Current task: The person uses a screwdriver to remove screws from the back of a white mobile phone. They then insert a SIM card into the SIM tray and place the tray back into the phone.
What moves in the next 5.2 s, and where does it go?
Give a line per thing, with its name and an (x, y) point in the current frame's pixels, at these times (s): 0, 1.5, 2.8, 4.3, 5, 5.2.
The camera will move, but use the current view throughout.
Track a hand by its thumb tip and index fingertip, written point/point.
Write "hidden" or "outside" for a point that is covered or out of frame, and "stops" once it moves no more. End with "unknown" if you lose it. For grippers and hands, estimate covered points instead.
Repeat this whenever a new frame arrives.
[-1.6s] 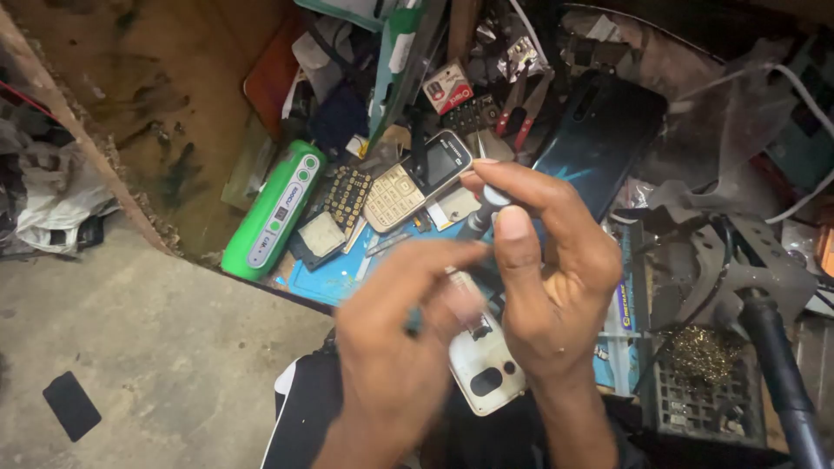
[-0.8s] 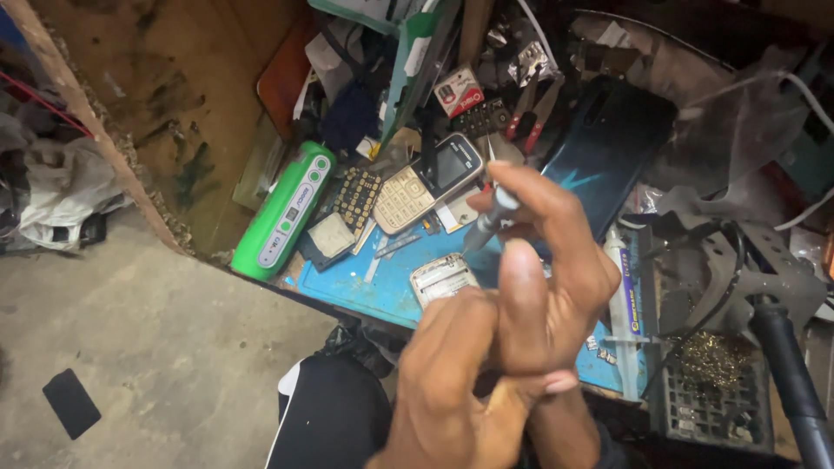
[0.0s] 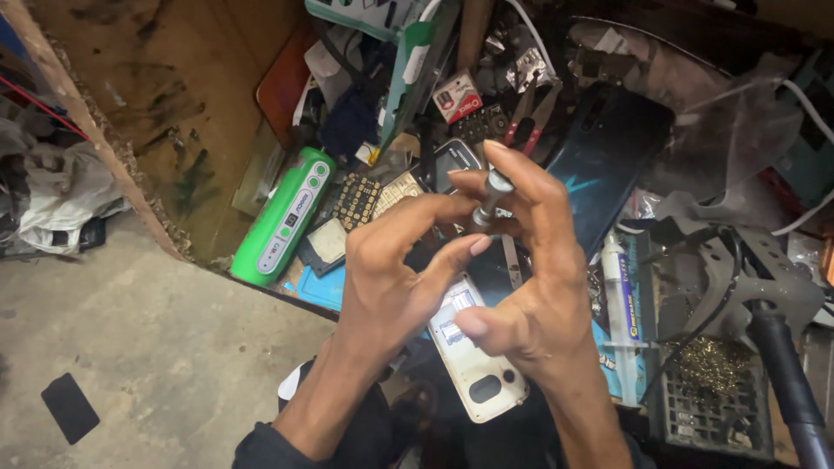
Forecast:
small grey screwdriver: (487, 206) (492, 213) (499, 224) (497, 225) (479, 229) (483, 228)
white mobile phone with open back: (472, 347) (472, 347) (456, 340) stops
left hand: (481, 242)/(467, 205) (474, 236)/(481, 211) (441, 295)/(417, 238) (442, 296)/(409, 231) stops
right hand: (461, 319)/(500, 149) (483, 232)/(504, 170) (466, 234)/(507, 192) (462, 233)/(505, 185) (480, 235)/(488, 186) (474, 237)/(489, 195)

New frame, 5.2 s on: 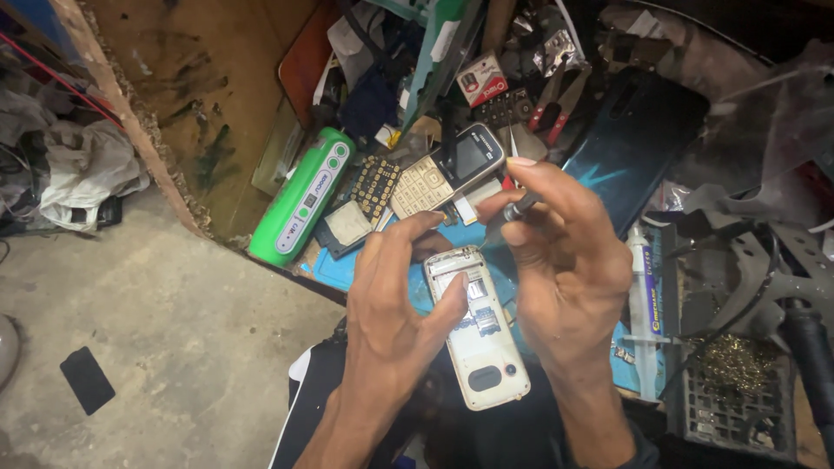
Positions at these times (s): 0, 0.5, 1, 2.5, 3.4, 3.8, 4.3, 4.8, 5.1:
small grey screwdriver: (511, 212) (515, 213) (517, 215) (525, 210) (530, 207) (528, 209) (533, 208) (532, 209) (522, 213)
left hand: (459, 284)/(434, 215) (461, 283)/(436, 216) (491, 264)/(472, 225) (508, 227)/(514, 193) (510, 228)/(506, 196) (530, 243)/(500, 193) (527, 242)/(510, 197) (523, 241)/(504, 196) (489, 235)/(509, 201)
right hand: (501, 221)/(519, 178) (509, 219)/(523, 168) (521, 212)/(522, 168) (552, 226)/(528, 171) (583, 247)/(522, 173) (582, 255)/(522, 172) (581, 250)/(518, 176) (576, 248)/(515, 177) (574, 250)/(513, 179)

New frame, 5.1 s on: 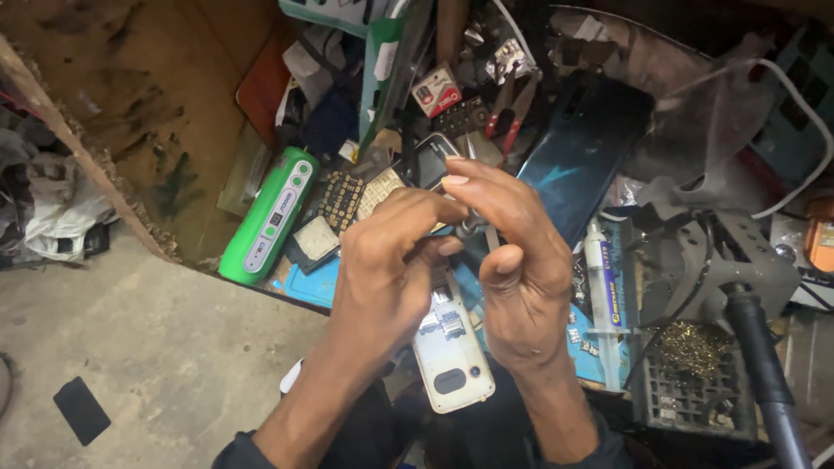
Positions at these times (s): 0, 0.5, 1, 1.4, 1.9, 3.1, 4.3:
small grey screwdriver: (468, 224) (474, 224) (512, 214) (561, 214) (538, 212) (511, 206) (489, 200)
white mobile phone with open back: (447, 335) (447, 335) (451, 326) (422, 322) (405, 282) stops
left hand: (443, 246)/(459, 212) (447, 239)/(448, 189) (447, 337)/(406, 286) (396, 320)/(397, 275) (375, 273)/(402, 242) (459, 283)/(443, 238) (472, 236)/(453, 188)
right hand: (503, 261)/(458, 192) (488, 242)/(469, 181) (499, 214)/(535, 154) (558, 210)/(619, 163) (528, 209)/(581, 162) (496, 215)/(533, 160) (497, 208)/(503, 155)

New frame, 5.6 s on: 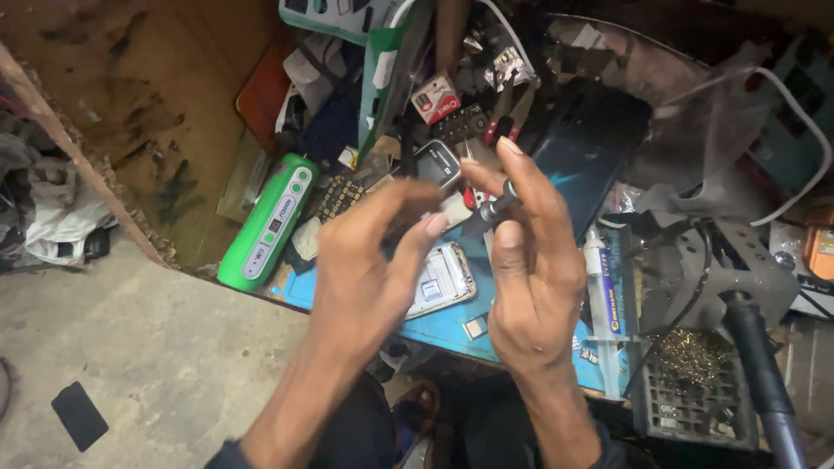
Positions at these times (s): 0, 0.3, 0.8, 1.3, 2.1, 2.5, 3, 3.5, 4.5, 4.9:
small grey screwdriver: (491, 212) (488, 215) (488, 215) (489, 217) (473, 191) (470, 178) (481, 173) (494, 190) (474, 194) (478, 190)
left hand: (442, 227)/(439, 199) (449, 291)/(429, 244) (450, 292)/(424, 248) (450, 293)/(424, 248) (448, 292)/(427, 251) (448, 290)/(427, 250) (452, 286)/(431, 251) (450, 289)/(427, 252) (446, 288)/(425, 249) (385, 260)/(380, 241)
right hand: (504, 220)/(511, 159) (481, 219)/(500, 174) (480, 214)/(504, 155) (468, 221)/(490, 178) (459, 199)/(466, 145) (478, 193)/(464, 122) (454, 200)/(473, 136) (482, 193)/(488, 138) (465, 206)/(463, 144) (446, 208)/(466, 142)

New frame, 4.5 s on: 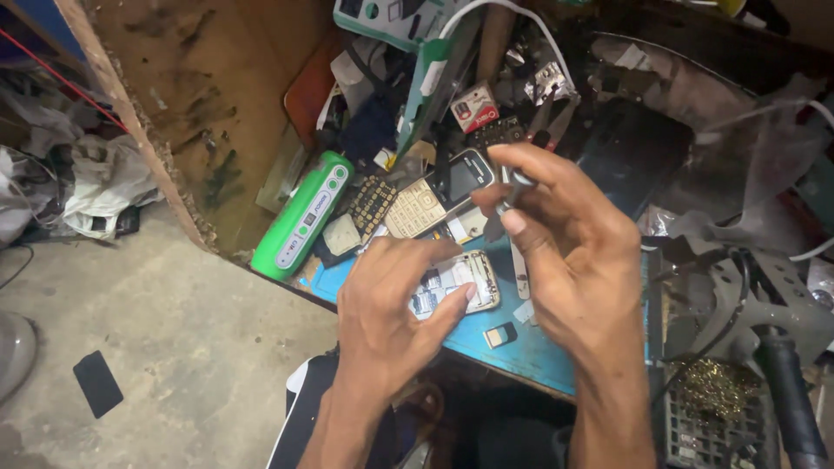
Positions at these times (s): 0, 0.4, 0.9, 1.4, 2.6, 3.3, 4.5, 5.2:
small grey screwdriver: (506, 202) (509, 198) (508, 203) (536, 203) (535, 203) (532, 205) (535, 207) (538, 208)
white mobile phone with open back: (429, 290) (426, 290) (424, 294) (448, 291) stops
left hand: (468, 291)/(451, 252) (411, 259)/(407, 241) (400, 311)/(368, 281) (446, 316)/(409, 270) (444, 304)/(410, 274) (444, 306)/(405, 272) (445, 307)/(399, 266) (444, 305)/(403, 265)
right hand: (495, 212)/(498, 153) (476, 213)/(501, 151) (480, 214)/(495, 159) (525, 206)/(544, 139) (529, 208)/(541, 149) (499, 210)/(520, 159) (498, 212)/(528, 161) (524, 208)/(538, 159)

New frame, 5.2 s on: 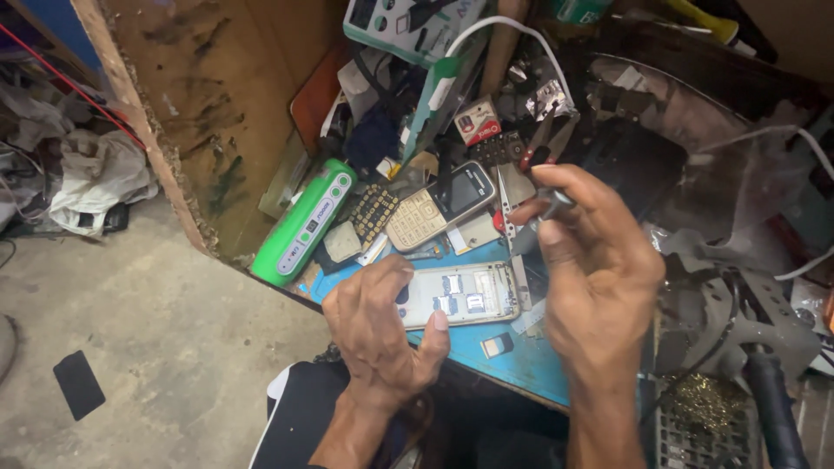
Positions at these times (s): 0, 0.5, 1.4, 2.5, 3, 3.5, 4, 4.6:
small grey screwdriver: (541, 220) (543, 214) (541, 215) (568, 217) (573, 215) (565, 217) stops
white mobile phone with open back: (450, 296) (462, 294) (462, 292) (463, 289) (469, 290) (467, 291) (470, 292) (461, 293)
left hand: (443, 312)/(404, 271) (453, 308)/(415, 265) (448, 312)/(420, 264) (455, 307)/(424, 258) (460, 306)/(432, 256) (457, 310)/(439, 256) (469, 325)/(447, 248) (430, 327)/(407, 249)
right hand: (527, 220)/(542, 172) (519, 215)/(533, 173) (519, 217)/(530, 173) (547, 225)/(570, 169) (557, 224)/(576, 168) (557, 231)/(574, 163) (549, 234)/(568, 166) (530, 229)/(568, 176)

